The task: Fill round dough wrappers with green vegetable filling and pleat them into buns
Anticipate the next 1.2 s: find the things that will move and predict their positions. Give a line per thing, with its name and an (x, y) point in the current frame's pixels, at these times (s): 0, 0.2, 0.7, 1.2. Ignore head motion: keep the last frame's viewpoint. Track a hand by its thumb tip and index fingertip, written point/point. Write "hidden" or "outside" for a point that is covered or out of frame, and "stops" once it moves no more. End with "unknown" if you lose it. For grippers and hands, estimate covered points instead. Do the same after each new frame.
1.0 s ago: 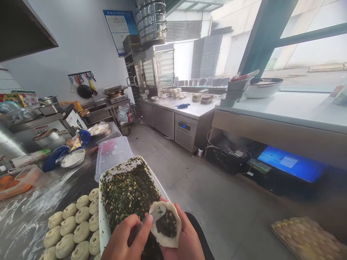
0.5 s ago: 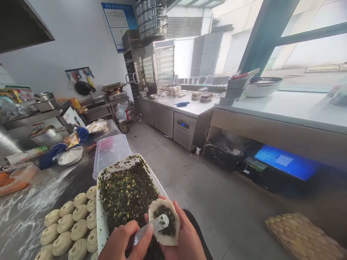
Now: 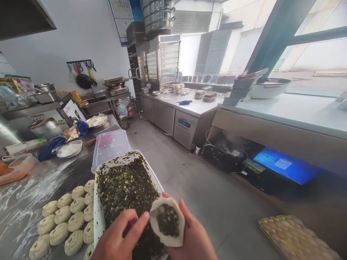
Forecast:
metal filling spatula: (145, 222) (142, 211) (147, 237) (143, 232)
dough wrapper for a bun: (167, 222) (205, 216) (218, 233) (202, 227)
left hand: (131, 228)/(146, 215) (129, 219)/(140, 215) (142, 234)/(151, 237) (138, 229)/(145, 232)
right hand: (174, 196)/(164, 193) (208, 198)/(194, 194) (217, 214)/(212, 206) (200, 216)/(198, 202)

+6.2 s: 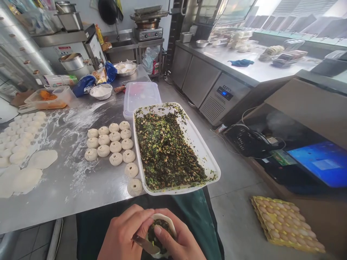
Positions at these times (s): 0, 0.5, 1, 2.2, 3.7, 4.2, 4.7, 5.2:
metal filling spatula: (145, 244) (156, 251) (156, 254) (161, 250) (163, 249) (162, 245) (162, 236) (162, 244)
dough wrapper for a bun: (161, 235) (162, 230) (159, 234) (161, 230) (160, 226) (159, 218) (159, 220) (161, 221)
left hand: (148, 220)/(157, 214) (149, 226)/(160, 218) (148, 229)/(155, 231) (149, 226)/(158, 222) (150, 226)/(159, 223) (146, 217)/(156, 213) (147, 220)/(160, 211) (147, 218)/(157, 209)
right hand: (157, 224)/(151, 222) (152, 224)/(153, 229) (156, 231)/(152, 234) (154, 223)/(153, 228) (156, 221)/(152, 225) (159, 209)/(149, 203) (154, 214)/(150, 218) (166, 197)/(153, 211)

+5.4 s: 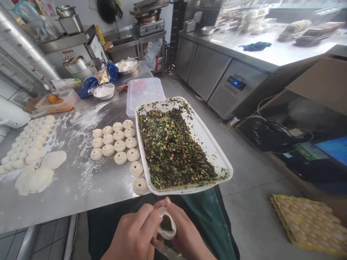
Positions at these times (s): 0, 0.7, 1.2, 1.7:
left hand: (153, 222)/(165, 217) (152, 225)/(164, 221) (153, 223)/(166, 210) (152, 224)/(165, 210)

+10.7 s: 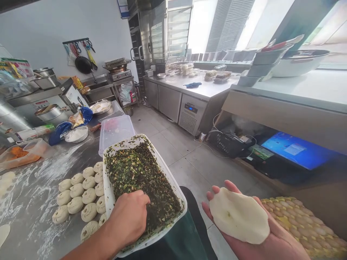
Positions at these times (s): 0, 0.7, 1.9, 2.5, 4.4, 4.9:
dough wrapper for a bun: (239, 215) (224, 205) (176, 196) (226, 211) (166, 203) (168, 202)
left hand: (144, 204)/(150, 209) (143, 218)/(146, 214) unknown
right hand: (255, 199)/(225, 183) (226, 198)/(217, 180) (182, 179)/(172, 172) (224, 204)/(217, 183) (172, 179)/(161, 180) (175, 178)/(164, 179)

